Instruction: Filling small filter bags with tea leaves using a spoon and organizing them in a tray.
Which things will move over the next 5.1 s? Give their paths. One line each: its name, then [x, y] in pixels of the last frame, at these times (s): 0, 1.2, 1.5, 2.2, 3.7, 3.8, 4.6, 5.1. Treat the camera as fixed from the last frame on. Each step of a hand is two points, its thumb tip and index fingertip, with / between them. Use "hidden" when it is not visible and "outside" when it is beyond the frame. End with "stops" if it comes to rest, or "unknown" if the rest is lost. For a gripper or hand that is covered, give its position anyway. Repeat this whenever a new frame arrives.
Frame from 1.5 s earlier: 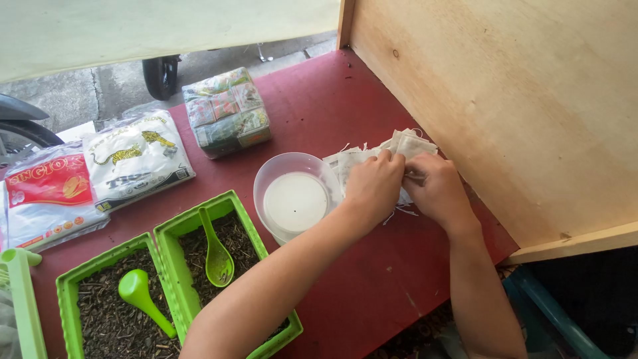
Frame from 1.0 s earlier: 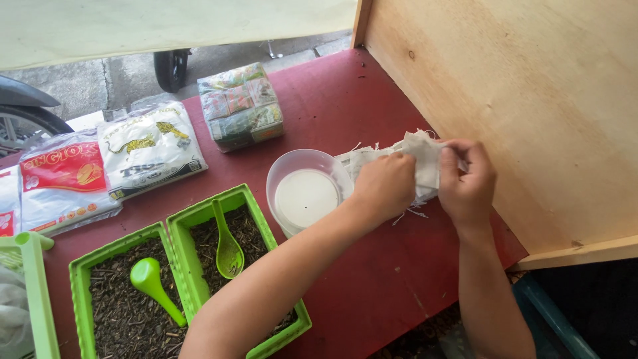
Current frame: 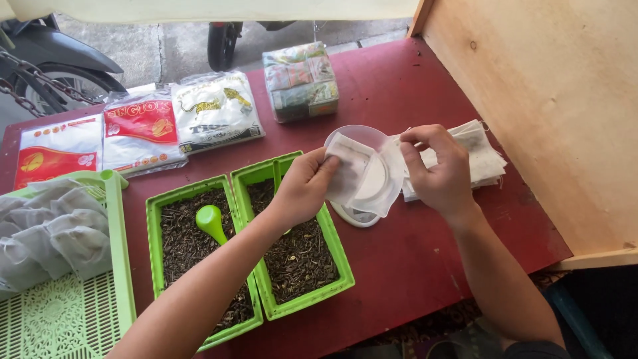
white drawstring filter bag: [351, 172] [259, 231] [264, 247] [231, 230] [238, 240] [236, 242] [224, 229] [217, 224]
left hand: [340, 157]/[353, 170] [248, 216]/[266, 238] [259, 226]/[268, 230] [225, 213]/[224, 211] [246, 253]/[244, 219] [244, 248]/[243, 219] [248, 237]/[230, 214] [233, 224]/[214, 208]
right hand: [404, 142]/[404, 137] [265, 222]/[262, 203] [266, 224]/[262, 219] [229, 221]/[231, 215] [236, 263]/[241, 256] [242, 263]/[237, 261] [241, 230]/[235, 223] [282, 201]/[265, 165]

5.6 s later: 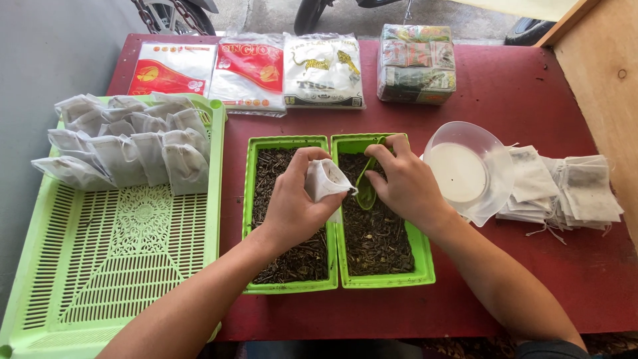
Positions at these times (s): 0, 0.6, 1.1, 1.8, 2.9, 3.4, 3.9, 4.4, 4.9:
green plastic soup spoon: [365, 185] [373, 206] [372, 203] [373, 183] [391, 206] [367, 201] [379, 216] [394, 190] [385, 176]
left hand: [344, 194]/[329, 161] [339, 191]/[327, 159] [339, 190]/[328, 160] [339, 191]/[328, 162] [340, 193]/[331, 166] [341, 192]/[331, 165] [342, 194]/[332, 174] stops
right hand: [369, 176]/[369, 152] [368, 183]/[355, 164] [359, 194]/[351, 176] [375, 171]/[374, 168] [379, 195]/[376, 180] [360, 188]/[358, 184] [370, 200]/[367, 202] [387, 177]/[382, 169] [382, 162]/[385, 159]

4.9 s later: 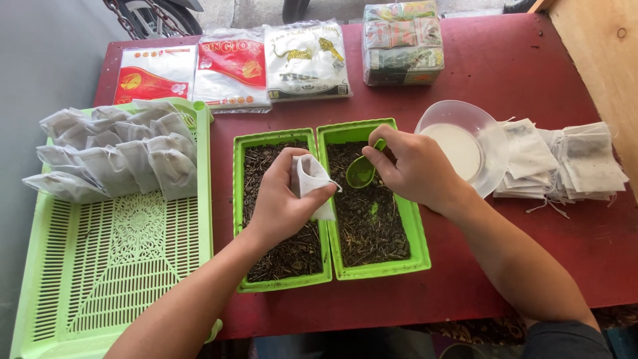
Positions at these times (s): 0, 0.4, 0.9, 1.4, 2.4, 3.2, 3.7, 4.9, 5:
white drawstring filter bag: [314, 182] [319, 186] [324, 183] [330, 186] [328, 186] [330, 199] [336, 200] [333, 191] [339, 195]
green plastic soup spoon: [364, 167] [365, 165] [366, 154] [362, 177] [364, 176] [361, 186] stops
left hand: [333, 189]/[315, 164] [345, 204]/[325, 173] [332, 193]/[315, 163] [328, 179]/[322, 170] [325, 175]/[319, 173] [329, 175]/[331, 181] [326, 177]/[330, 190] [337, 185]/[328, 167] [337, 185]/[336, 168]
right hand: [368, 151]/[370, 148] [372, 150]/[374, 148] [376, 140]/[381, 143] [360, 162]/[365, 160] [370, 164]/[366, 153] [345, 183]/[338, 168] [340, 189]/[335, 173] [347, 175]/[355, 180] [347, 176]/[355, 181]

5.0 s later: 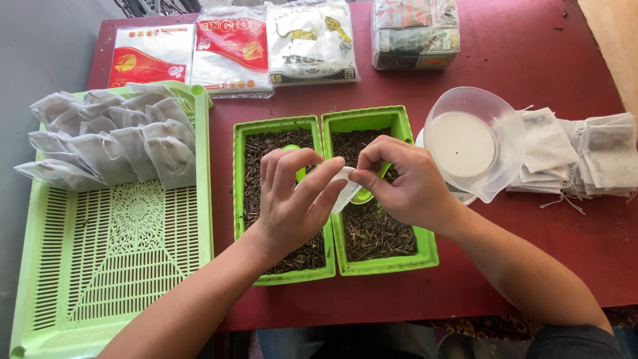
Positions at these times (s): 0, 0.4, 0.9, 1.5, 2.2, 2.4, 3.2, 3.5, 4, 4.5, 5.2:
white drawstring filter bag: [344, 189] [343, 187] [334, 170] [339, 182] [335, 192] [329, 174] [321, 178] [320, 180] [325, 182] [323, 183] [320, 176]
green plastic soup spoon: [365, 193] [365, 193] [365, 193] [365, 193] [365, 193] [365, 193] [365, 193] [365, 193] [365, 193] [365, 193] [375, 177]
left hand: [343, 179]/[342, 161] [338, 174]/[335, 160] [345, 178]/[330, 174] [336, 169]/[332, 171] [312, 168]/[325, 144] [348, 198]/[322, 129] [325, 185]/[323, 162] [325, 184]/[325, 163] [335, 190]/[327, 171] [337, 188]/[330, 173] [323, 186]/[317, 158]
right hand: [353, 169]/[362, 175] [353, 168]/[364, 175] [347, 175]/[357, 178] [349, 180]/[352, 179] [349, 186]/[349, 190] [341, 181]/[332, 185] [337, 193]/[326, 166] [343, 189]/[324, 179] [340, 195]/[328, 184] [349, 183]/[342, 176] [387, 161]/[398, 159]

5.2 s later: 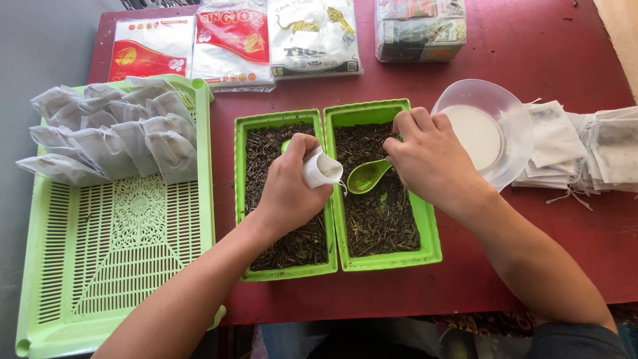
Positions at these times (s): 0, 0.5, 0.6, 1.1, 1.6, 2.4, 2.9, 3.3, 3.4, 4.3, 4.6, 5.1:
green plastic soup spoon: [377, 171] [367, 167] [362, 172] [372, 148] [379, 126] [366, 158] [362, 178] [376, 165] [380, 161] [390, 152] [390, 158] [389, 159]
right hand: [389, 154]/[400, 152] [371, 159]/[373, 153] [366, 158]/[363, 156] [374, 138]/[380, 137] [384, 124]/[387, 121] [370, 139]/[369, 152] [357, 161]/[364, 178] [372, 141]/[377, 159] [377, 136]/[380, 153] [392, 115]/[397, 138] [394, 114]/[397, 134] [390, 117]/[393, 135]

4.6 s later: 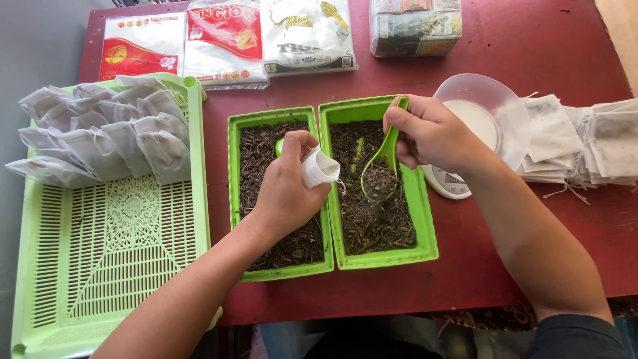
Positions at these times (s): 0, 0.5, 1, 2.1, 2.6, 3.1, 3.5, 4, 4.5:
white drawstring filter bag: [319, 169] [319, 169] [320, 169] [330, 177] [331, 179] [333, 180] [336, 180] [326, 179] [324, 178]
green plastic soup spoon: [386, 156] [384, 157] [384, 159] [380, 140] [376, 146] [372, 147] [357, 160] [343, 176] [355, 161]
left hand: [322, 180]/[313, 145] [323, 179]/[314, 145] [323, 178]/[315, 146] [333, 182]/[334, 151] [333, 189]/[335, 147] [334, 193]/[335, 143] [338, 192]/[339, 145] [344, 187]/[340, 150] [341, 184]/[341, 153]
right hand: [389, 111]/[393, 131] [385, 113]/[389, 132] [384, 115]/[388, 134] [405, 99]/[398, 116] [402, 109]/[395, 127] [389, 118]/[381, 134] [371, 146]/[365, 156] [356, 209]/[353, 193] [383, 192]/[375, 171]

